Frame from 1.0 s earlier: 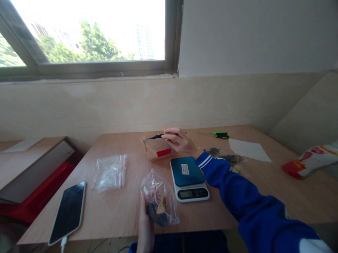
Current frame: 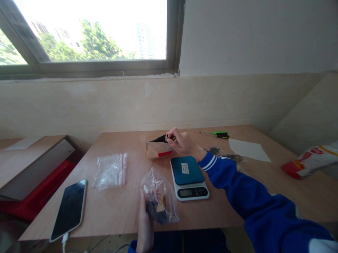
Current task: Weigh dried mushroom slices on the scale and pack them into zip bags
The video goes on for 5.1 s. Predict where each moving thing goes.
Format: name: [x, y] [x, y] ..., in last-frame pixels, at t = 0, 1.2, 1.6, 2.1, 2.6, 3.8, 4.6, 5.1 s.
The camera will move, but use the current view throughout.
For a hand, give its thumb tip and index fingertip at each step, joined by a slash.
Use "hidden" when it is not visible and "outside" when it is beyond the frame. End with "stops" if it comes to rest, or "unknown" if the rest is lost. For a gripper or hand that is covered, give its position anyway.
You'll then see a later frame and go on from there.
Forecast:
clear zip bag with red seal: [159, 198] [155, 185] [158, 192] [161, 196] [155, 197] [152, 198] [156, 197] [153, 194]
tan mushroom slice with dark cap: [161, 204] [159, 194] [162, 194] [167, 194] [178, 133] hidden hidden hidden
pale mushroom slice with dark edge: hidden hidden hidden [160, 210] [154, 210] [149, 213] [158, 214] [162, 199]
left hand: [147, 193]/[157, 193] [139, 183]/[152, 180] [145, 184]/[157, 182] [147, 184]/[160, 184] [142, 187]/[151, 188] [137, 189]/[147, 190] [144, 188]/[153, 183] [142, 187]/[153, 181]
right hand: [168, 141]/[167, 137] [175, 178]/[168, 179] [170, 211]/[156, 194] [165, 203]/[165, 192] [177, 136]/[180, 131] [169, 139]/[165, 138] [158, 224]/[152, 196] [162, 213]/[156, 205]

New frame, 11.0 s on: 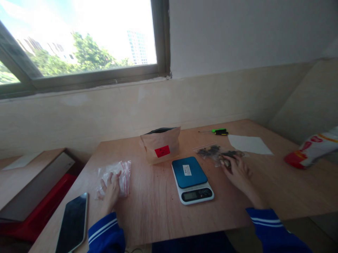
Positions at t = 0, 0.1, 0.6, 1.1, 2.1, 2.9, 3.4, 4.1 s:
clear zip bag with red seal: [230, 157] [230, 157] [228, 159] [222, 173] [171, 193] [161, 199] [171, 197] [169, 195]
left hand: [114, 176]/[117, 171] [114, 175]/[116, 170] [125, 194]/[131, 189] [189, 199]/[182, 180] [184, 195]/[180, 190] [165, 194]/[165, 204] [179, 197]/[179, 210] [176, 199]/[177, 211]
right hand: [223, 164]/[223, 159] [224, 167]/[226, 160] [217, 159]/[219, 155] [236, 158]/[231, 164] [179, 184]/[173, 180] [167, 202]/[162, 193] [181, 196]/[184, 199] [177, 191]/[177, 195]

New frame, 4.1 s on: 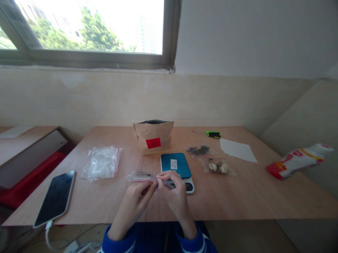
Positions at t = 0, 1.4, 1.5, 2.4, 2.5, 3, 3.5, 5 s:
clear zip bag with red seal: [151, 182] [160, 179] [160, 179] [157, 178] [158, 178] [144, 176] [136, 176] [150, 176]
tan dried mushroom slice: hidden hidden hidden hidden hidden [169, 150] [154, 122] hidden
dark dried mushroom slice: hidden hidden hidden hidden hidden [147, 187] [139, 187] hidden
left hand: [156, 186]/[156, 196] [154, 179]/[154, 170] [153, 178]/[155, 170] unknown
right hand: [159, 179]/[158, 183] [162, 180]/[161, 175] [160, 181]/[161, 178] [158, 179]/[162, 180] [159, 179]/[163, 182] [171, 153]/[177, 154] [155, 123]/[151, 121] [150, 187]/[150, 191]

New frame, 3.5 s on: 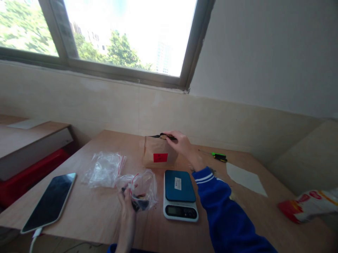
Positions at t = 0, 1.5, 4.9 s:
clear zip bag with red seal: [139, 190] [154, 193] [140, 191]
dark dried mushroom slice: [141, 204] hidden [178, 133]
left hand: [129, 186]/[129, 185] [143, 190]/[148, 185] [128, 186]/[137, 187]
right hand: [167, 138]/[163, 135] [154, 207]/[154, 211] [174, 136]/[173, 128]

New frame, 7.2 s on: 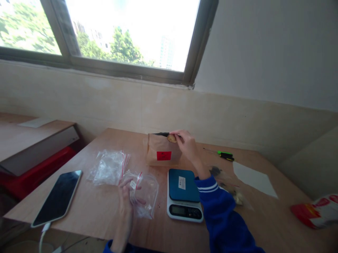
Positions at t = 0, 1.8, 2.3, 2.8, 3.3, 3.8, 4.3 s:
clear zip bag with red seal: [142, 193] [113, 168] [115, 174] stops
zip bag of pale mushroom slices: [239, 198] [229, 194] [232, 196] [206, 214] [173, 204] [165, 198] [159, 201]
left hand: [126, 184]/[131, 179] [114, 168]/[112, 163] [110, 160]/[104, 153] [173, 198]/[174, 185] [178, 200]/[170, 210] [169, 198]/[166, 209] [165, 199]/[158, 216]
right hand: [176, 134]/[170, 135] [231, 188]/[229, 183] [228, 195]/[225, 189] [213, 192]/[204, 186] [181, 200]/[179, 199] [169, 211]/[166, 204] [166, 212]/[165, 216]

